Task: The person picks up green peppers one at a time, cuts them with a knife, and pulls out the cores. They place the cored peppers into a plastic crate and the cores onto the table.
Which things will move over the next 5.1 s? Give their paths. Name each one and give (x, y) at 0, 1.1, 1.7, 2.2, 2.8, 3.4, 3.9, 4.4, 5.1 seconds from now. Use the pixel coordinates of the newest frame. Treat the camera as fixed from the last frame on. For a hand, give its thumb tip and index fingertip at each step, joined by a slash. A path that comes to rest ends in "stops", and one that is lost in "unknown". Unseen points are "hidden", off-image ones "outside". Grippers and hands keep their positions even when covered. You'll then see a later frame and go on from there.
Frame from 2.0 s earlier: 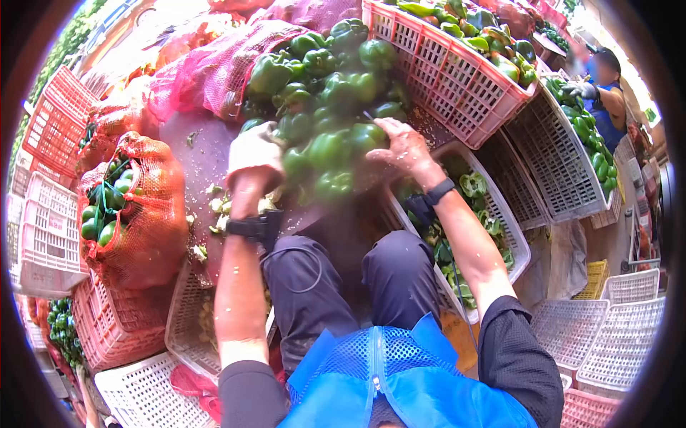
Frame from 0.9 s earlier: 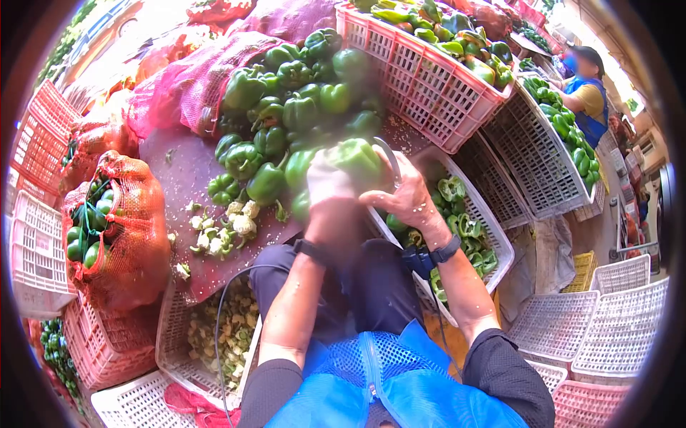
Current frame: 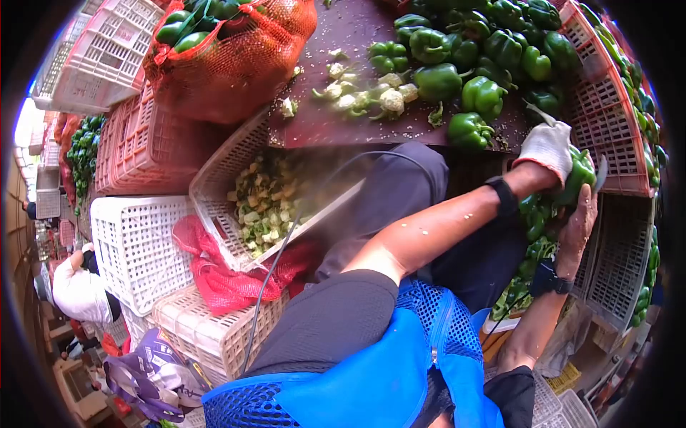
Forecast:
small curved knife: (600, 174) hidden (581, 218) (571, 210) (594, 234) (542, 218) (502, 133) (552, 160) (562, 207)
green bell pepper: (576, 174) (579, 191) (554, 218) (552, 213) (575, 227) hidden hidden hidden hidden
green bell pepper: (469, 131) (469, 131) (469, 131) (469, 131) (469, 131) (469, 131) (475, 130) (497, 137) (521, 155)
left hand: (562, 154)/(557, 147) (583, 200)/(583, 200) (554, 227)/(556, 219) (544, 216)/(542, 210) (573, 224)/(581, 202) (492, 67)/(489, 53) (491, 136)/(484, 132) (502, 134)/(495, 133) (527, 123)/(543, 141)
right hand: (588, 185)/(586, 167) (623, 257)/(619, 230) (554, 235)/(579, 210) (557, 223)/(567, 212) (572, 236)/(587, 223) (532, 230)/(542, 225) (487, 154)/(490, 132) (545, 171)/(527, 173) (535, 221)/(553, 200)

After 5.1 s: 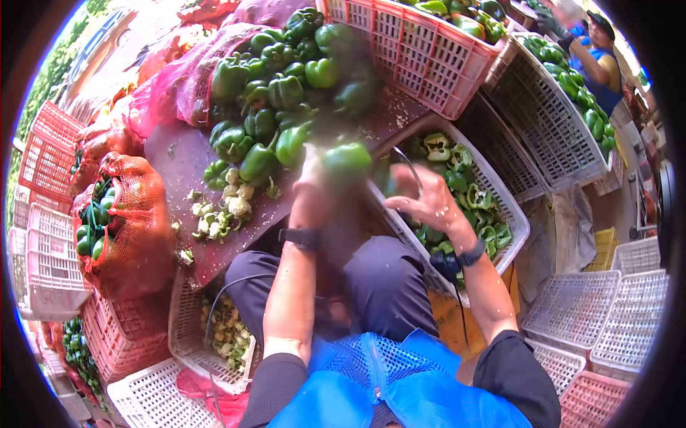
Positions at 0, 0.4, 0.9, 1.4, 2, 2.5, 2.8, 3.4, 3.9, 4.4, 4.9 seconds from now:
small curved knife: (407, 166) (386, 152) (432, 145) hidden hidden (446, 137) (483, 154) (391, 146) (379, 140) (320, 126) (344, 131)
green bell pepper: (346, 163) (372, 167) (378, 164) (364, 144) (401, 149) (413, 145) (439, 144) hidden hidden hidden hidden
green bell pepper: (295, 144) (295, 144) (295, 144) (295, 144) (295, 144) (295, 144) (295, 144) (295, 144) (295, 144) (302, 125) (310, 147)
left hand: (322, 138)/(344, 137) (366, 154)/(367, 152) (380, 157)/(369, 147) (369, 153)/(366, 145) (406, 168)/(403, 163) (419, 174)/(416, 167) (436, 140)/(429, 131) (382, 148)/(375, 133) (204, 159)/(199, 151) (316, 145)/(310, 139) (319, 152)/(315, 145)
right hand: (389, 203)/(395, 170) (377, 181)/(380, 152) (400, 176)/(401, 163) (449, 181)/(459, 165) (412, 161)/(410, 141) (425, 152)/(429, 142) (458, 165)/(464, 152) (386, 164)/(387, 155) (374, 168)/(378, 150) (306, 152)/(309, 129) (342, 148)/(340, 151)

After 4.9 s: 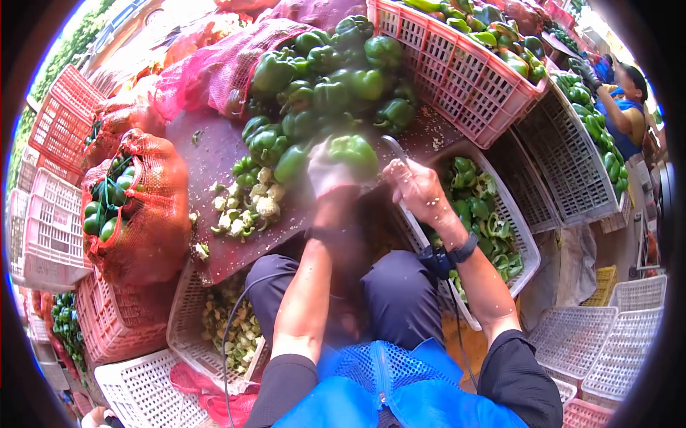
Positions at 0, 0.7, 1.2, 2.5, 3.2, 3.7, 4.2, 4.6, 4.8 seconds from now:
small curved knife: (394, 149) (430, 149) (459, 166) hidden (482, 180) (524, 192) (402, 96) (433, 112) (437, 132)
green bell pepper: (352, 157) (393, 165) (415, 179) (442, 201) (454, 193) (468, 173) hidden hidden hidden
dark green bell pepper: (394, 114) (394, 114) (394, 114) (394, 114) (394, 114) (394, 114) (394, 111) (401, 123) (404, 143)
left hand: (362, 165)/(358, 156) (393, 164)/(384, 143) (413, 183)/(408, 161) (437, 180)/(438, 188) (439, 210)/(439, 202) (462, 181)/(464, 170) (357, 151)/(359, 150) (367, 139)/(370, 126) (399, 150)/(400, 135)
right hand: (392, 165)/(387, 168) (424, 171)/(420, 147) (436, 193)/(432, 169) (466, 196)/(463, 178) (467, 188)/(471, 179) (501, 200)/(506, 187) (396, 126)/(408, 94) (410, 124)/(418, 115) (423, 149)/(412, 152)

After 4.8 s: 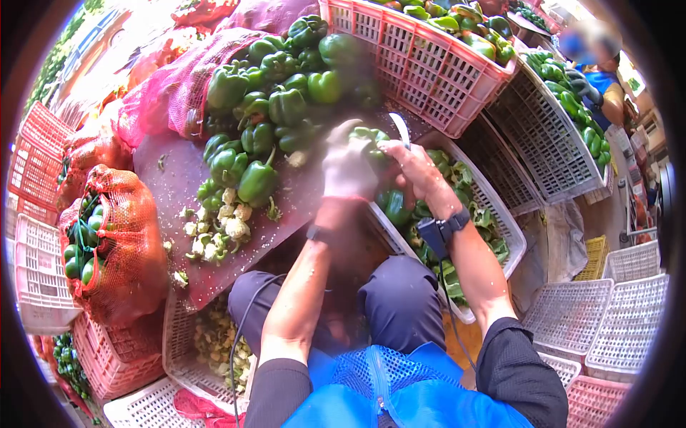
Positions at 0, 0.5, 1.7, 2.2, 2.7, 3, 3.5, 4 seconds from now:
small curved knife: (401, 129) (413, 159) (434, 172) (443, 168) (495, 182) (474, 182) (435, 181) (488, 172)
dark green bell pepper: (369, 144) (371, 162) (404, 177) (400, 186) (382, 158) (395, 177) (410, 202) hidden
left hand: (362, 154)/(360, 139) (371, 160)/(355, 141) (407, 187)/(396, 157) (398, 199)/(395, 173) (384, 165)/(385, 164) (383, 176)/(384, 178) (409, 198)/(406, 197) (426, 163)/(409, 150)
right hand: (387, 149)/(377, 152) (422, 171)/(403, 193) (408, 200)/(415, 156) (419, 203)/(410, 175) (469, 188)/(468, 170) (476, 195)/(493, 175) (427, 200)/(426, 180) (459, 182)/(466, 168)

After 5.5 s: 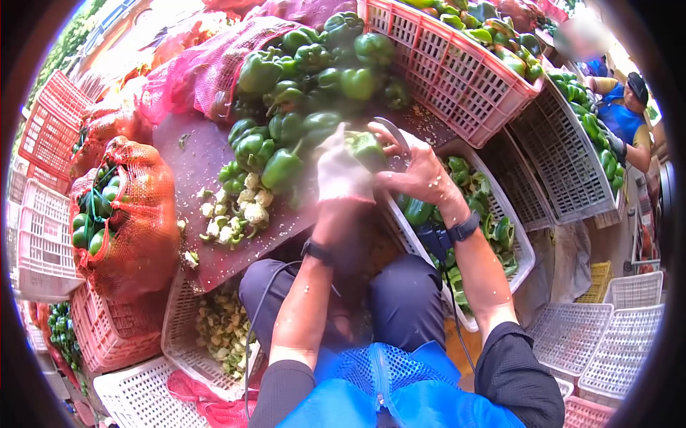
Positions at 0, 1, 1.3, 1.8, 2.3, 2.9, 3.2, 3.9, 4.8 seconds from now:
small curved knife: (393, 134) (434, 155) (444, 157) (455, 172) (464, 185) (497, 178) (492, 171) (325, 107) (431, 130)
green bell pepper: (366, 152) (410, 161) (415, 170) (410, 166) (445, 197) (434, 200) hidden hidden hidden
long green bell pepper: (319, 127) (319, 127) (319, 127) (319, 127) (319, 127) (319, 127) (319, 127) (319, 128) (387, 142)
left hand: (368, 172)/(365, 159) (404, 158)/(399, 135) (409, 163)/(405, 143) (400, 148)/(410, 154) (440, 190)/(446, 192) (440, 199)/(435, 200) (441, 178)/(436, 171) (237, 167)/(233, 166) (394, 144)/(381, 136)
right hand: (374, 178)/(370, 126) (416, 182)/(425, 142) (421, 187)/(422, 152) (469, 189)/(467, 165) (459, 216)/(467, 186) (478, 189)/(481, 179) (469, 190)/(470, 172) (320, 146)/(331, 107) (397, 158)/(401, 126)

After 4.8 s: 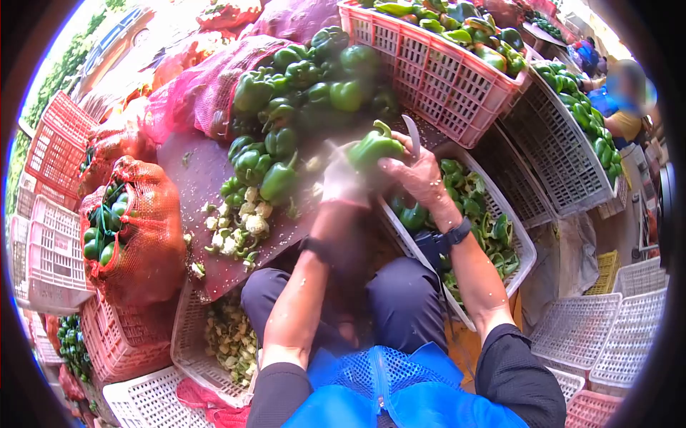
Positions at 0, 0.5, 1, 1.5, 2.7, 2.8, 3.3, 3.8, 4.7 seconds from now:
small curved knife: (413, 135) (427, 151) (413, 169) (400, 91) (513, 173) (521, 202) (479, 198) (474, 184) (427, 133)
long green bell pepper: (374, 150) (373, 159) (353, 144) (366, 90) (363, 128) (384, 152) (457, 214) (448, 207) hidden
left hand: (378, 151)/(366, 144) (391, 155)/(378, 148) (364, 147)/(341, 142) (377, 114)/(367, 91) (361, 95)/(370, 96) (390, 117)/(398, 125) (451, 201)/(457, 194) (439, 194)/(437, 180) (424, 148)/(420, 149)
right hand: (381, 164)/(384, 133) (425, 164)/(415, 179) (414, 186)/(402, 194) (369, 105)/(385, 72) (487, 180)/(485, 168) (502, 214)/(504, 196) (461, 221)/(464, 192) (459, 197)/(457, 189) (411, 158)/(405, 139)

